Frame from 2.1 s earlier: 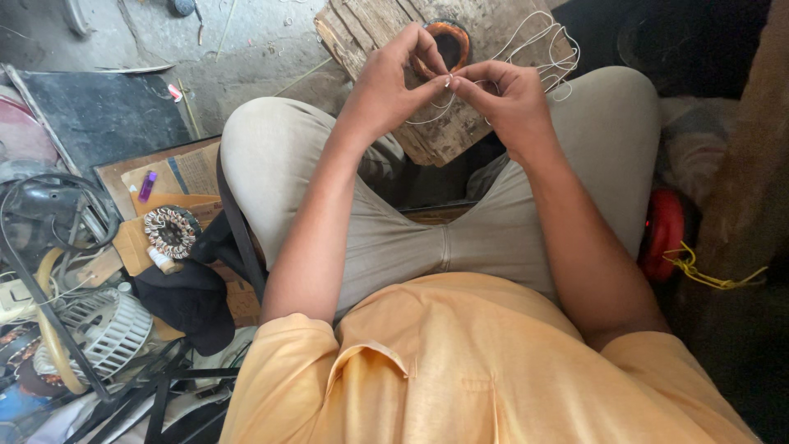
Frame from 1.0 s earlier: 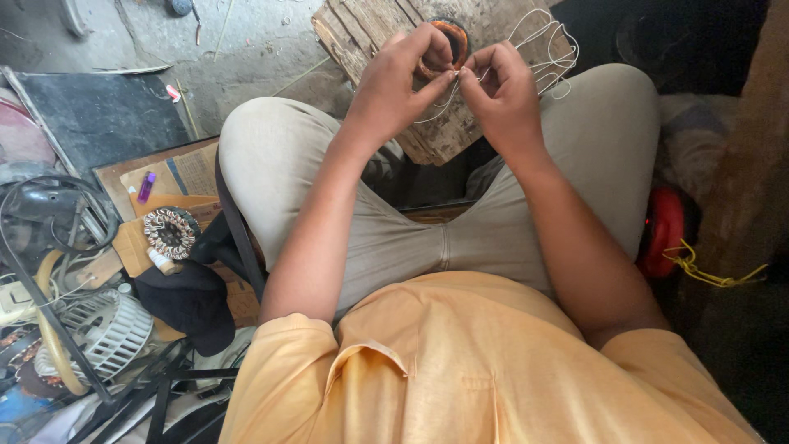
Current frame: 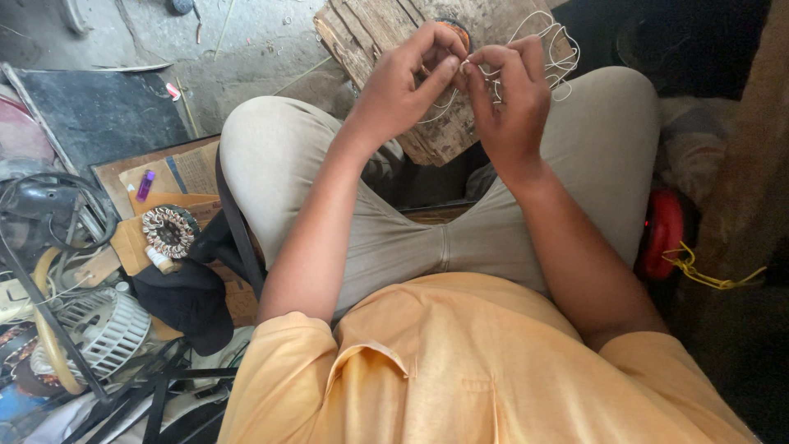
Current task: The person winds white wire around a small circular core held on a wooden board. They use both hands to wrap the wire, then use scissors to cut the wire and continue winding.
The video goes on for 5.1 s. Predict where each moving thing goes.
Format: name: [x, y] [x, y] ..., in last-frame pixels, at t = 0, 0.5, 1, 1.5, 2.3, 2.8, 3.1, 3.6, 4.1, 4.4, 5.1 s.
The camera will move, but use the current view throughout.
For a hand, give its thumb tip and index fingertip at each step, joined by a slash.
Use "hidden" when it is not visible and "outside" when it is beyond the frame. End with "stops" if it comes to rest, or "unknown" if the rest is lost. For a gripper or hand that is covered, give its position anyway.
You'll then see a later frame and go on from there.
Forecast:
white wire: [545, 57] [545, 57] [546, 58] [545, 58] [546, 58] [543, 59] [540, 60] [511, 76] [485, 87] [533, 61] [514, 68]
left hand: [455, 60]/[458, 54] [461, 70]/[459, 59] [464, 77]/[457, 63] [447, 68]/[443, 58] [445, 44]/[449, 49] [443, 42]/[440, 45] [447, 46]/[435, 43] [424, 16]/[409, 4] [471, 70]/[458, 50] [478, 74]/[480, 59] [454, 72]/[455, 44]
right hand: [471, 64]/[478, 60] [467, 65]/[479, 60] [470, 64]/[478, 59] [467, 67]/[472, 60] [464, 65]/[474, 61] [456, 80]/[464, 72] [449, 92]/[453, 85] [484, 86]/[461, 110] [498, 122]/[495, 90] [509, 62]/[468, 73] [458, 118]/[459, 83]

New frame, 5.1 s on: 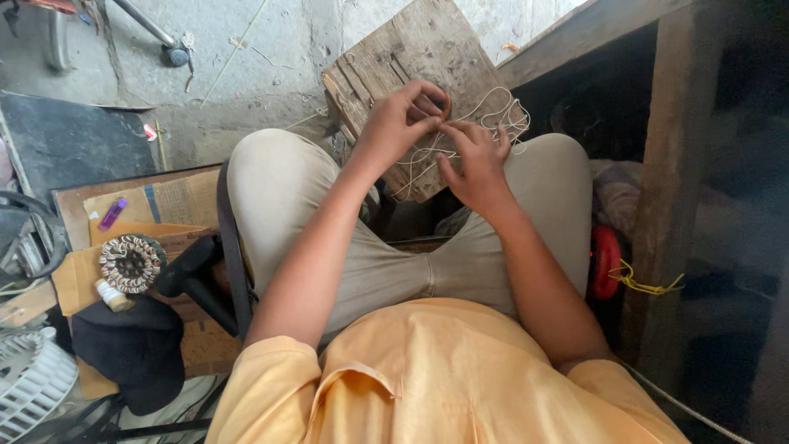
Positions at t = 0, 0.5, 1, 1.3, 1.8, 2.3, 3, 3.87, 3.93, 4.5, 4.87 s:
white wire: [483, 121] [483, 120] [471, 117] [460, 129] [466, 127] [460, 121] [459, 120] [455, 121] [455, 120] [438, 127] [421, 121]
left hand: [437, 122]/[439, 101] [444, 124]/[440, 116] [449, 118]/[437, 109] [432, 123]/[426, 118] [416, 118]/[417, 105] [412, 106]/[411, 101] [398, 80]/[392, 81] [398, 81]/[391, 75] [395, 79]/[388, 74] [281, 46]/[273, 53] outside
right hand: [441, 155]/[442, 129] [439, 147]/[440, 141] [465, 124]/[466, 122] [458, 135]/[463, 135] [443, 143]/[443, 148] [436, 135]/[442, 134] [431, 132]/[437, 134] [427, 134]/[434, 139] [428, 134]/[435, 139] [441, 123]/[433, 146] [441, 146]/[430, 162]

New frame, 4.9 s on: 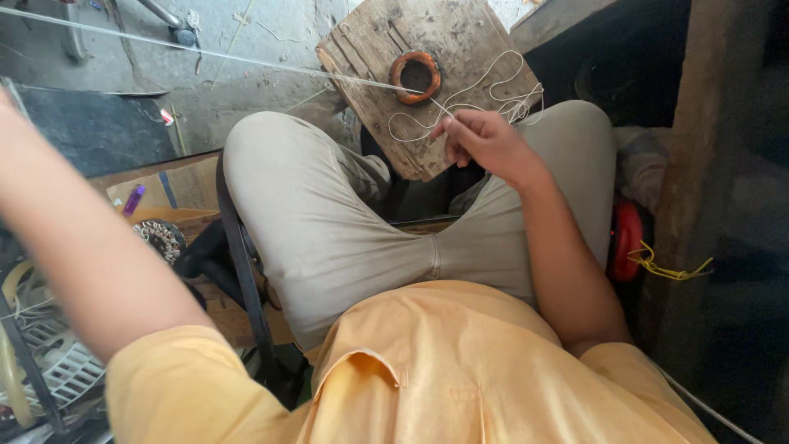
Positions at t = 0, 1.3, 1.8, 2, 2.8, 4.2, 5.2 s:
white wire: [425, 97] [403, 93] [433, 119] [434, 111] [423, 96] [411, 135] [418, 123]
left hand: outside [187, 54]/[177, 32] [407, 88]/[404, 84] [352, 47]/[349, 42] [284, 60]/[256, 35] [374, 210]/[382, 208] [411, 117]/[402, 105]
right hand: [446, 124]/[435, 141] [428, 144]/[422, 161] [424, 154]/[416, 156] [424, 151]/[416, 156] [460, 99]/[432, 140] [434, 128]/[430, 139] [425, 143]/[425, 142]

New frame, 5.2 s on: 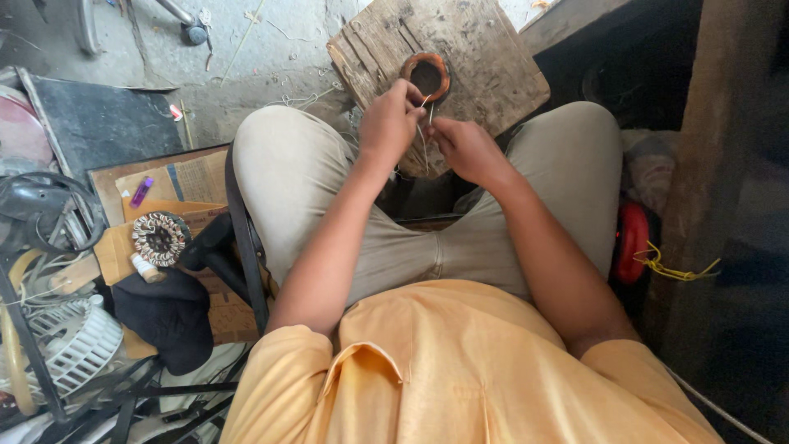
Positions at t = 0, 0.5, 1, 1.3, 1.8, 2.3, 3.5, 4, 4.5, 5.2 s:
white wire: [429, 117] [426, 123] [426, 118] [427, 112] [423, 111] [421, 107] [415, 126] [427, 116] [426, 109] [429, 110]
left hand: [422, 110]/[414, 98] [406, 142]/[410, 140] [421, 132]/[398, 121] [431, 115]/[416, 104] [412, 112]/[415, 114] [403, 102]/[407, 107] [392, 161]/[388, 137] [422, 119]/[411, 108] [415, 102]/[414, 104] [427, 112]/[428, 104]
right hand: [435, 136]/[435, 136] [430, 139]/[437, 141] [424, 139]/[433, 141] [426, 140]/[431, 140] [437, 118]/[437, 121] [445, 112]/[451, 111] [432, 133]/[439, 126] [441, 134]/[440, 124] [435, 123]/[448, 118] [434, 115]/[434, 109]

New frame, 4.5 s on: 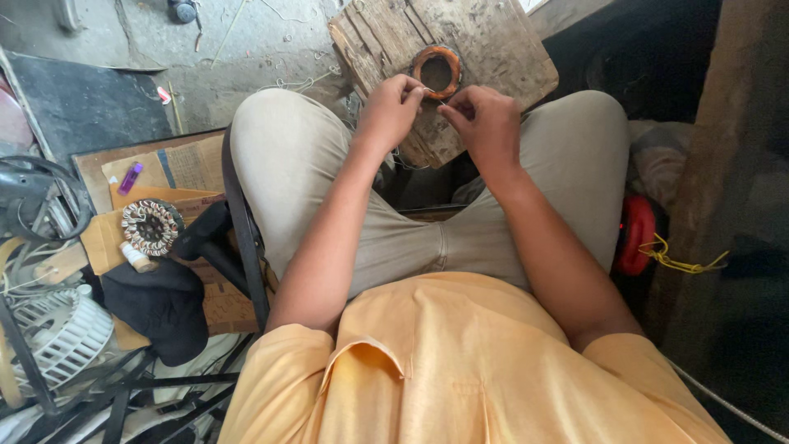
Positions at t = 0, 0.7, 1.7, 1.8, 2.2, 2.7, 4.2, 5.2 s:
left hand: [420, 90]/[419, 92] [432, 99]/[433, 92] [434, 96]/[423, 92] [435, 96]/[425, 91] [433, 101]/[431, 92] [432, 98]/[431, 95] [428, 111]/[430, 103] [429, 98]/[419, 97]
right hand: [441, 111]/[454, 106] [440, 103]/[441, 96] [443, 99]/[444, 92] [443, 99]/[445, 91] [446, 96]/[446, 89] [438, 105]/[448, 96] [436, 106]/[440, 96] [439, 104]/[448, 84]

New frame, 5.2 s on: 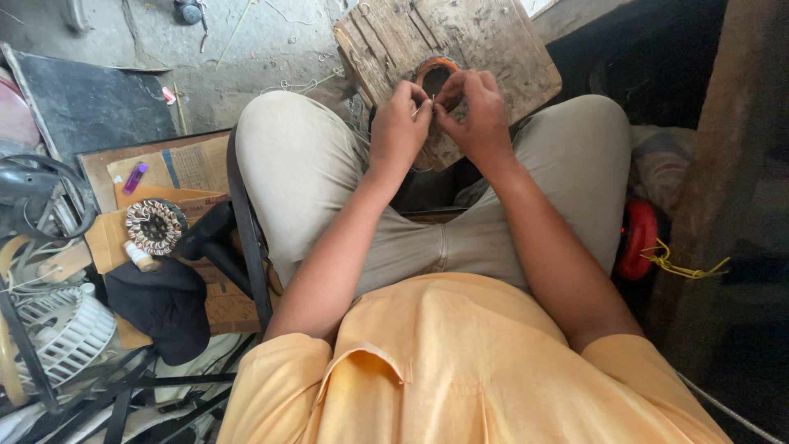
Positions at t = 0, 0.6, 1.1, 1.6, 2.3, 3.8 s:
left hand: [430, 100]/[420, 99] [432, 99]/[427, 95] [431, 103]/[425, 101] [428, 101]/[427, 103] [432, 102]/[428, 101] [432, 119]/[425, 113]
right hand: [439, 107]/[449, 86] [439, 107]/[452, 98] [439, 105]/[452, 97] [438, 108]/[450, 96] [438, 108]/[449, 86] [449, 85]/[452, 80]

